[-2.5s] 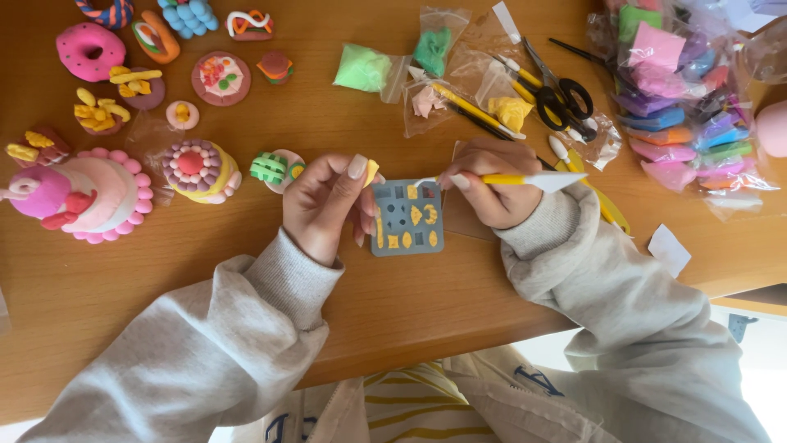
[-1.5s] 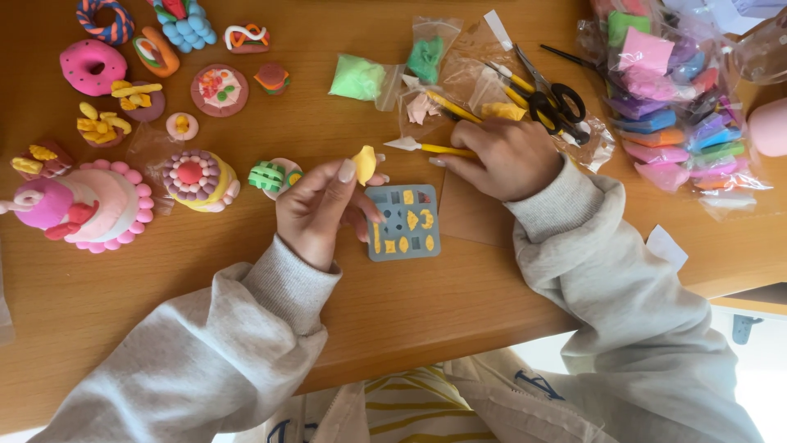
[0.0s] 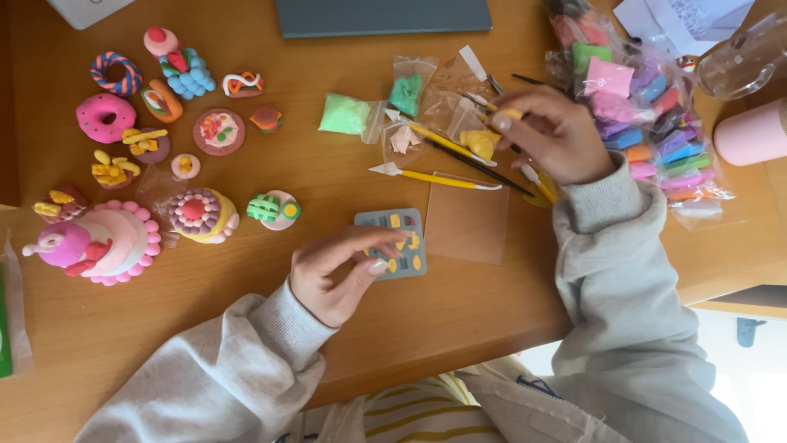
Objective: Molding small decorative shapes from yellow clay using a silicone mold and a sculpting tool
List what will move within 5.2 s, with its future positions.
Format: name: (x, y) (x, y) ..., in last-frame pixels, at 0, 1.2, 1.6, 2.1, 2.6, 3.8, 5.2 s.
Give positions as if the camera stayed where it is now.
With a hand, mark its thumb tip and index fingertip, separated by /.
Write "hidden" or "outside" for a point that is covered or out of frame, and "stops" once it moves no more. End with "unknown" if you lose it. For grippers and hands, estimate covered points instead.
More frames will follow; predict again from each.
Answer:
small piece of yellow clay: (508, 116) (448, 222) (460, 197) (461, 242) (487, 264) (480, 279) (467, 225)
small bag of yellow clay: (478, 141) (415, 249) (371, 218) (423, 279) (456, 309) (432, 274) (420, 270)
left hand: (380, 256)/(397, 235) (416, 226)/(412, 183) (358, 198)/(374, 160) (457, 287)/(451, 228) (475, 310)/(463, 254) (443, 290)/(429, 303) (446, 278)/(434, 232)
right hand: (500, 121)/(500, 119) (450, 221)/(427, 240) (461, 205)/(430, 188) (450, 266)/(456, 265) (471, 303)/(467, 302) (450, 315)/(472, 297) (459, 241)/(472, 220)

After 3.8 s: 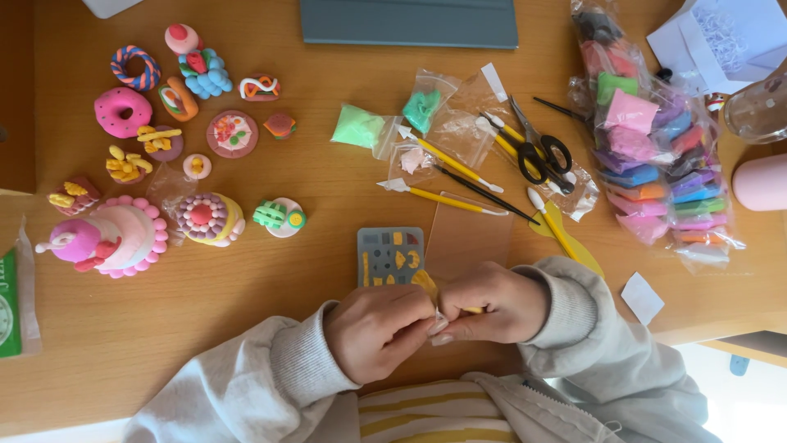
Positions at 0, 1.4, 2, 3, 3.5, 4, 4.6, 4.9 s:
small piece of yellow clay: (472, 309) (464, 261) (426, 281) hidden hidden hidden hidden hidden
small bag of yellow clay: (427, 293) (415, 289) (415, 289) (411, 324) (403, 338) (402, 278) (406, 278) (405, 293)
left hand: (434, 319)/(419, 329) (438, 308)/(432, 262) (434, 299)/(438, 263) (423, 303)/(437, 286) (429, 309)/(435, 309) (425, 288)/(418, 253) (424, 289)/(418, 253) (411, 280)/(413, 283)
right hand: (439, 340)/(463, 325) (455, 274)/(470, 258) (436, 300)/(426, 272) (426, 328)/(422, 292) (426, 335)/(426, 321) (428, 293)/(411, 270) (440, 290)/(432, 279) (428, 300)/(427, 297)

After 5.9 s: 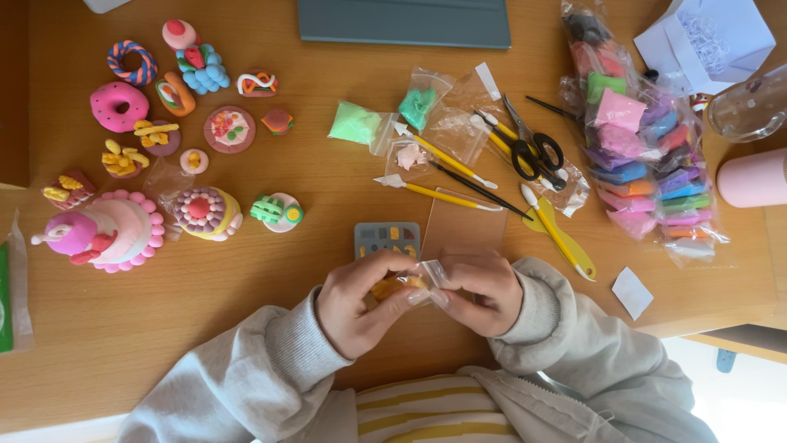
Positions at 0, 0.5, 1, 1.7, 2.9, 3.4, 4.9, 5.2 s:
small bag of yellow clay: (406, 284) (407, 290) (412, 303) (410, 299) (417, 290) (414, 285) (399, 307) (398, 305)
left hand: (416, 286)/(421, 267) (427, 297)/(430, 250) (431, 309)/(438, 249) (432, 306)/(435, 243) (423, 294)/(414, 285) (417, 286)/(404, 283) (429, 304)/(411, 313) (433, 307)/(405, 317)
right hand: (432, 293)/(444, 303) (432, 291)/(446, 310) (440, 289)/(451, 306) (434, 290)/(439, 314) (428, 306)/(443, 312) (428, 299)/(436, 309) (422, 314)/(429, 317) (425, 319)/(433, 318)

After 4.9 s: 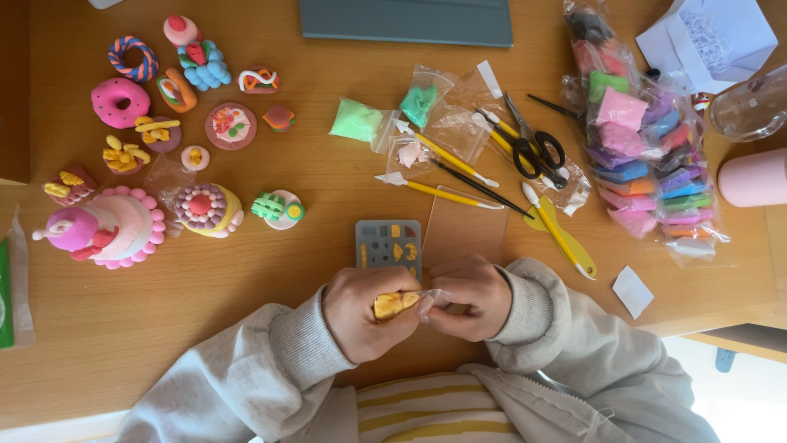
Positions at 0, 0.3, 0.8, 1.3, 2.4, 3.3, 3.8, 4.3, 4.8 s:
small bag of yellow clay: (400, 304) (399, 302) (408, 296) (420, 299) (438, 288) (439, 284) (439, 281) (433, 272) (415, 292)
left hand: (429, 301)/(412, 310) (434, 304)/(405, 314) (422, 293)/(422, 298) (406, 270)/(420, 288) (415, 287)/(398, 298) (419, 297)/(406, 307) (411, 289)/(403, 304) (412, 296)/(402, 286) (417, 292)/(415, 275)
right hand: (422, 311)/(430, 314) (426, 316)/(433, 315) (425, 308)/(434, 319) (447, 285)/(451, 301) (479, 275)/(468, 290) (458, 287)/(456, 300) (459, 301)/(452, 309) (440, 296)/(440, 308) (424, 318)/(431, 321)

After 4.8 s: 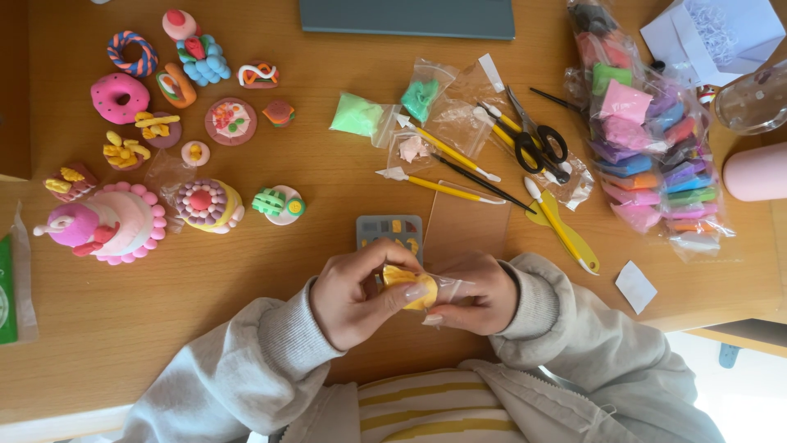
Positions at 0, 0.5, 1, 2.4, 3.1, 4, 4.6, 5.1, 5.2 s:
small bag of yellow clay: (416, 288) (427, 309) (416, 307) (419, 288) (517, 130) (510, 167) stops
small bag of pale pink clay: (413, 148) (413, 148) (413, 148) (413, 148) (413, 148) (428, 181) (406, 244) (413, 252) (410, 254)
left hand: (418, 287)/(416, 271) (425, 299)/(422, 290) (407, 274)/(407, 284) (423, 305)/(414, 293) (380, 241)/(401, 219) (379, 232)/(379, 190) (394, 246)/(383, 236) (403, 253)/(396, 225) (396, 249)/(397, 226)
right hand: (425, 313)/(432, 317) (449, 288)/(462, 314) (440, 307)/(455, 321) (450, 296)/(451, 304) (529, 129)/(522, 126) (443, 164)/(444, 155) (425, 247)/(417, 224) (412, 265)/(427, 240) (408, 268)/(422, 246)

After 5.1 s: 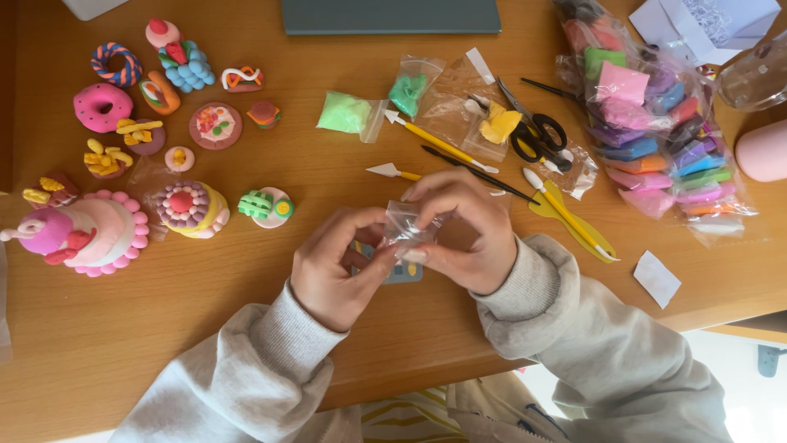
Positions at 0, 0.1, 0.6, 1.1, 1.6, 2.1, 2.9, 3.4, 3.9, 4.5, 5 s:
small bag of pale pink clay: (401, 231) (398, 234) (398, 239) (406, 249) (406, 257) (395, 230) (408, 246) (443, 137) (420, 175) hidden hidden
gray silicone mold: (393, 261) (393, 261) (393, 261) (393, 261) (393, 261) (393, 261) (393, 261) (393, 261) (405, 247) (409, 147) (409, 149)
left hand: (396, 243)/(386, 213) (388, 240)/(387, 214) (404, 246)/(397, 235) (408, 247)/(413, 226) (400, 253)/(400, 245) (382, 217)/(382, 206) (400, 198)/(404, 207) (354, 178)/(348, 136) (226, 183)/(247, 149) (215, 202)/(240, 159) (211, 194)/(240, 150)
right hand: (403, 250)/(418, 223) (399, 253)/(412, 229) (425, 234)/(433, 238) (443, 225)/(423, 202) (426, 234)/(424, 238) (418, 225)/(426, 237) (419, 229)/(426, 240) (464, 142)/(454, 142) (410, 308)/(385, 220) (413, 150)/(399, 110) (411, 174)/(404, 114)

